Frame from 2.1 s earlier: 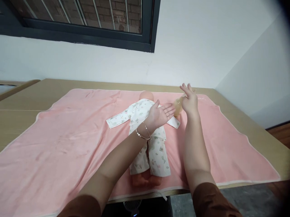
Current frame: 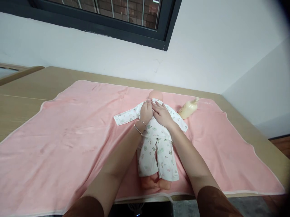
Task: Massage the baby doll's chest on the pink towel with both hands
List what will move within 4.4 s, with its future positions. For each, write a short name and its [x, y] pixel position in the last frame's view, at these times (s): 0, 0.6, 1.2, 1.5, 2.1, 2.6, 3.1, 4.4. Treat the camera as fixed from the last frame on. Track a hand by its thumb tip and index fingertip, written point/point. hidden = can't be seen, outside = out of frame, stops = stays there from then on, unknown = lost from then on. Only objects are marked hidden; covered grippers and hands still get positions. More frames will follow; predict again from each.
left hand: [148, 98]/[153, 99] [142, 97]/[150, 99] [144, 99]/[150, 100] [154, 106]/[152, 102] stops
right hand: [153, 110]/[149, 104] [154, 109]/[158, 103] [156, 108]/[159, 108] [158, 107]/[159, 108] [158, 108]/[160, 103] [158, 107]/[160, 104] [159, 108]/[160, 106] [158, 108]/[160, 103]

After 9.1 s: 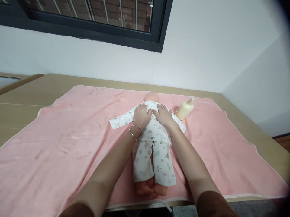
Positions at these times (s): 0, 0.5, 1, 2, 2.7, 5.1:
left hand: [149, 110]/[148, 107] [148, 108]/[148, 105] [147, 106]/[148, 105] [156, 104]/[157, 103] [175, 99]/[187, 100] [162, 102]/[163, 90]
right hand: [153, 109]/[157, 105] [154, 109]/[157, 102] [154, 108]/[152, 102] [182, 98]/[179, 93] [192, 106]/[187, 96] [166, 103]/[151, 92]

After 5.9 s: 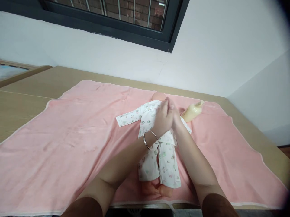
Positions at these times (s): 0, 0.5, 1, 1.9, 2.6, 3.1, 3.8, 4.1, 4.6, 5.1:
left hand: [171, 106]/[172, 99] [152, 102]/[153, 99] [154, 104]/[155, 102] [159, 108]/[155, 103] [157, 108]/[157, 105] [157, 108]/[155, 104] [158, 109]/[156, 109] [157, 109]/[154, 104] [157, 109]/[154, 104] [157, 109]/[157, 106]
right hand: [169, 103]/[165, 96] [155, 115]/[155, 106] [155, 113]/[153, 106] [160, 110]/[163, 105] [161, 109]/[163, 105] [161, 109]/[163, 105] [162, 111]/[163, 109] [161, 110]/[165, 106] [161, 110]/[164, 106] [162, 111]/[163, 110]

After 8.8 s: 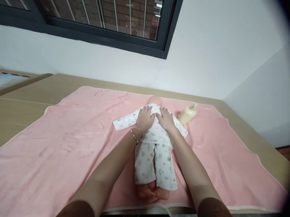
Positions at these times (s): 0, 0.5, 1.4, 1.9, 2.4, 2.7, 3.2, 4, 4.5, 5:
left hand: [153, 114]/[153, 108] [149, 109]/[152, 108] [162, 112]/[161, 107] [174, 101]/[188, 103] [175, 106]/[188, 109] [160, 105]/[175, 107] [157, 101]/[166, 98] [169, 110]/[171, 104] [144, 105]/[148, 105] [146, 106]/[150, 107]
right hand: [157, 113]/[160, 108] [160, 111]/[159, 104] [154, 114]/[153, 109] [196, 106]/[193, 97] [194, 107]/[191, 100] [169, 106]/[169, 97] [155, 118]/[157, 99] [185, 109]/[181, 92] [150, 117]/[146, 113] [151, 117]/[150, 111]

